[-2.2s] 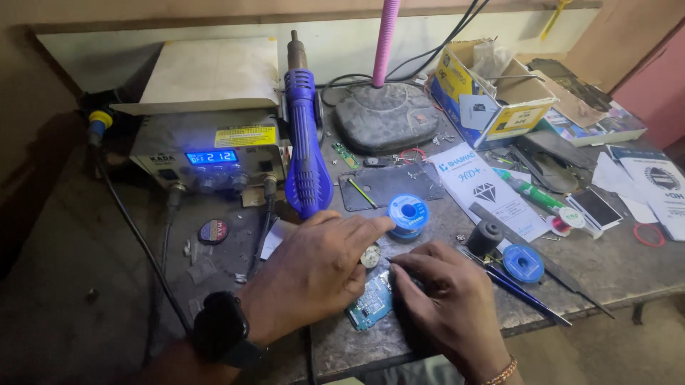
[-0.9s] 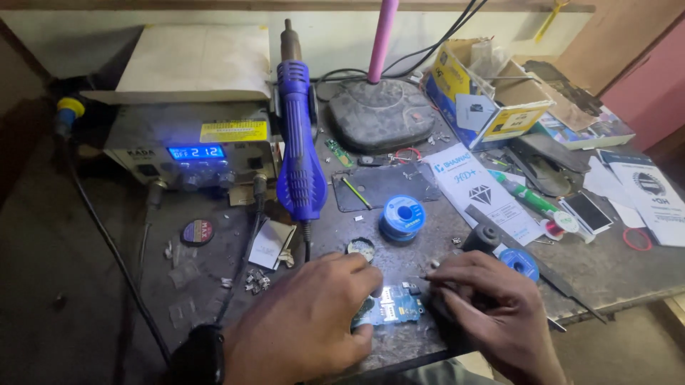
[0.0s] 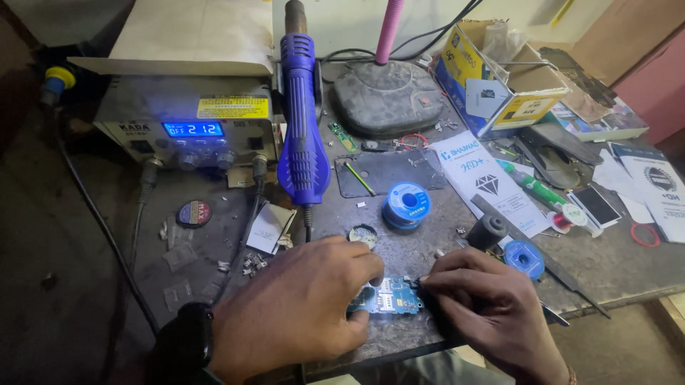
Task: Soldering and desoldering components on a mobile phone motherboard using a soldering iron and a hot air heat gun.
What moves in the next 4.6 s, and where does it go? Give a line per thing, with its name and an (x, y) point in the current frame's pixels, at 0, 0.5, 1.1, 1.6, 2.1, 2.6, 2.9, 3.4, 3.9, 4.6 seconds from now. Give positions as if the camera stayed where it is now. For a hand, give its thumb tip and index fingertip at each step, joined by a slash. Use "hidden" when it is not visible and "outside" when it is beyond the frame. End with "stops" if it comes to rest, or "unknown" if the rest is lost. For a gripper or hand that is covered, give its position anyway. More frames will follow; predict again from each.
blue phone motherboard: (385, 297) (388, 297) (388, 301) (386, 298) (391, 296) (393, 299) (392, 298) (393, 301) (396, 307) (395, 311)
thin yellow-green applicator stick: (421, 280) (419, 280) (417, 281) (426, 276) (432, 281) (432, 285) (438, 290) (436, 290) (432, 292) (430, 295)
left hand: (364, 317)/(363, 286) (364, 318)/(366, 285) (367, 326)/(373, 286) (361, 322)/(372, 281) (360, 309)/(381, 272) (359, 307)/(383, 275) (360, 306)/(384, 278) (362, 305)/(386, 280) (359, 310)/(393, 285) (358, 311)/(391, 288)
right hand: (443, 299)/(431, 283) (439, 292)/(430, 280) (436, 294)/(427, 277) (442, 289)/(436, 273) (456, 295)/(445, 279) (454, 297)/(443, 281) (458, 294)/(449, 283) (454, 292)/(444, 281) (452, 290)/(442, 279) (451, 296)/(439, 283)

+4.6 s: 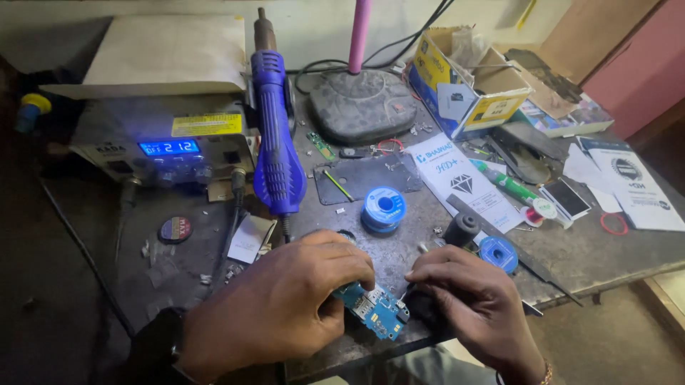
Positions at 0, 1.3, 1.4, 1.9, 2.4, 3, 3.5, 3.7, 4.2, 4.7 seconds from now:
blue phone motherboard: (370, 306) (395, 364) (393, 359) (403, 279) (386, 260) (380, 267) (378, 270) stops
black cylindrical weight: (461, 230) (461, 230) (461, 230) (461, 230) (461, 230) (462, 231) (437, 258) (439, 259) (430, 266) (428, 258)
thin yellow-green applicator stick: (409, 289) (420, 239) stops
left hand: (336, 309)/(366, 284) (349, 352)/(383, 345) (354, 349)/(386, 342) (367, 346)/(385, 295) (350, 290)/(341, 279) (355, 303)/(339, 285) (358, 307)/(341, 278) (358, 306)/(343, 277) (351, 291)/(337, 263) (271, 187)/(291, 164)
right hand: (429, 289)/(417, 277) (407, 321)/(390, 276) (406, 322)/(391, 270) (420, 288)/(426, 237) (418, 286)/(432, 236) (466, 242)/(485, 193) (440, 265)/(461, 205) (431, 275)/(451, 217) (424, 278)/(445, 228) (526, 249)/(535, 223)

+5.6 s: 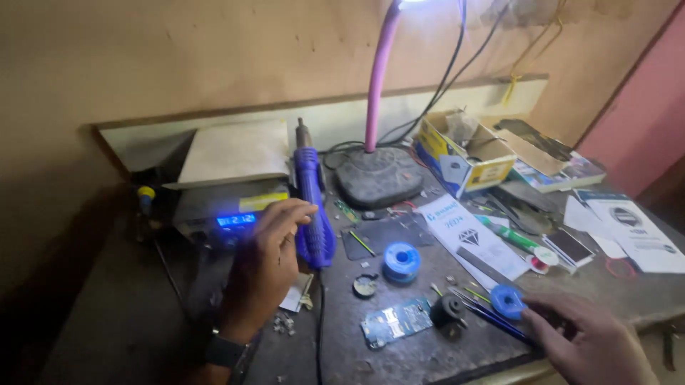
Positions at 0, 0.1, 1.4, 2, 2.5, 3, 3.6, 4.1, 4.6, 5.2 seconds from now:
purple hot air gun: (311, 201) (311, 201) (322, 185) (266, 267) (264, 259) (271, 262) (271, 256) (273, 255) (276, 253) (280, 257)
blue tweezers: (493, 318) (493, 318) (526, 285) (560, 307) (487, 365) (455, 375) (425, 383) (417, 383) (411, 380) (411, 381)
left hand: (296, 229)/(312, 207) (297, 229)/(312, 205) (324, 207)/(335, 186) (285, 283)/(280, 242) (268, 266)/(272, 232) (286, 270)/(285, 233) (286, 269)/(283, 229) (290, 268)/(290, 232) (295, 264)/(289, 231) (304, 269)/(296, 236)
right hand: (530, 315)/(529, 294) (531, 316)/(530, 295) (545, 303)/(547, 299) (640, 353)/(552, 287) (514, 365)/(488, 349) (455, 377)/(455, 360) outside/(432, 373) outside/(422, 371) stops

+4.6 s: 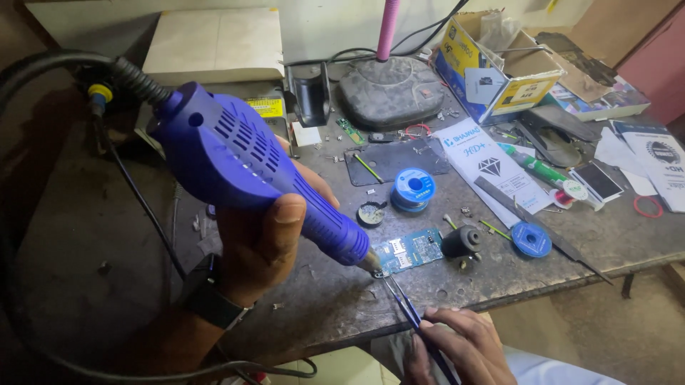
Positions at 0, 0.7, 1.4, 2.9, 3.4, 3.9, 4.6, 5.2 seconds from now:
purple hot air gun: (268, 182) (273, 187) (278, 187) (282, 188) (281, 184) (279, 193) (278, 185) (280, 185)
blue tweezers: (420, 327) (417, 326) (418, 326) hidden hidden (523, 331) (444, 327) (450, 340)
left hand: (296, 200)/(285, 154) (309, 207)/(295, 161) (311, 209)/(289, 158) (308, 207)/(289, 153) (309, 204)/(303, 160) (304, 208)/(281, 155) (310, 204)/(293, 152) (309, 192)/(315, 179)

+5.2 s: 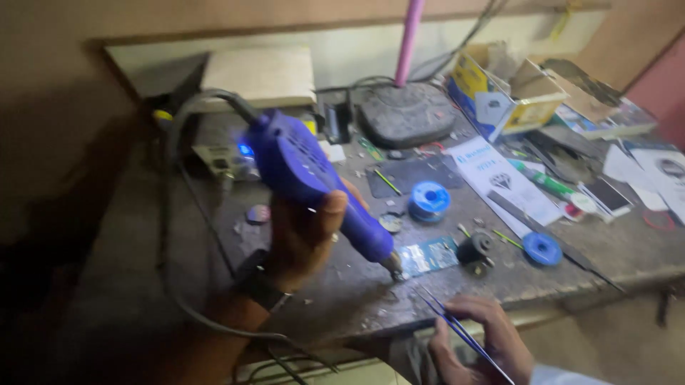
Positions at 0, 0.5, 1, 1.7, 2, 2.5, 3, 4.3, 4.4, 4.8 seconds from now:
blue tweezers: (463, 335) (462, 312) (481, 319) (478, 330) (478, 330) (511, 289) (499, 176) (486, 311) (487, 312) (481, 313)
left hand: (343, 195)/(346, 186) (337, 195)/(338, 180) (330, 197)/(317, 159) (336, 194)/(322, 160) (338, 195)/(321, 159) (338, 197)/(325, 165) (337, 187)/(323, 157) (340, 194)/(338, 185) (341, 195)/(341, 188) (338, 193)/(333, 176)
right hand: (436, 324)/(452, 306) (434, 303)/(453, 288) (462, 305)/(478, 294) (455, 313)/(471, 306) (456, 314)/(470, 306) (480, 277)/(496, 260) (477, 176)/(478, 162) (472, 305)/(483, 295) (471, 306)/(483, 295) (462, 306)/(473, 292)

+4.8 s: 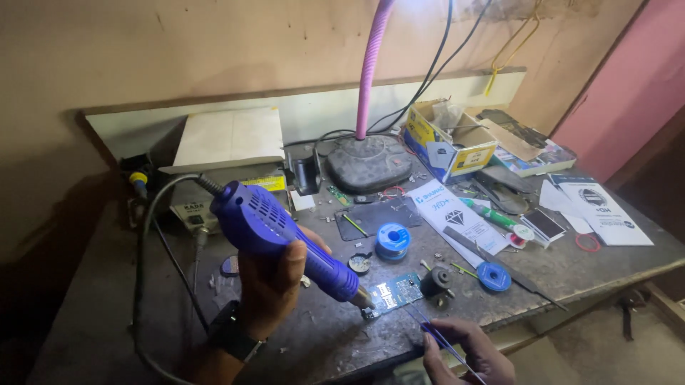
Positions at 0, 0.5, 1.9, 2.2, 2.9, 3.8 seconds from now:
blue tweezers: (445, 343) (441, 359) (413, 358) (414, 358) (417, 360) (421, 370)
left hand: (300, 243)/(297, 228) (303, 244)/(299, 229) (311, 249)/(311, 240) stops
right hand: (428, 338)/(436, 323) (420, 344)/(428, 329) (401, 352)/(410, 339) (400, 354)/(410, 339) (403, 355)/(413, 340) (423, 374)/(433, 347)

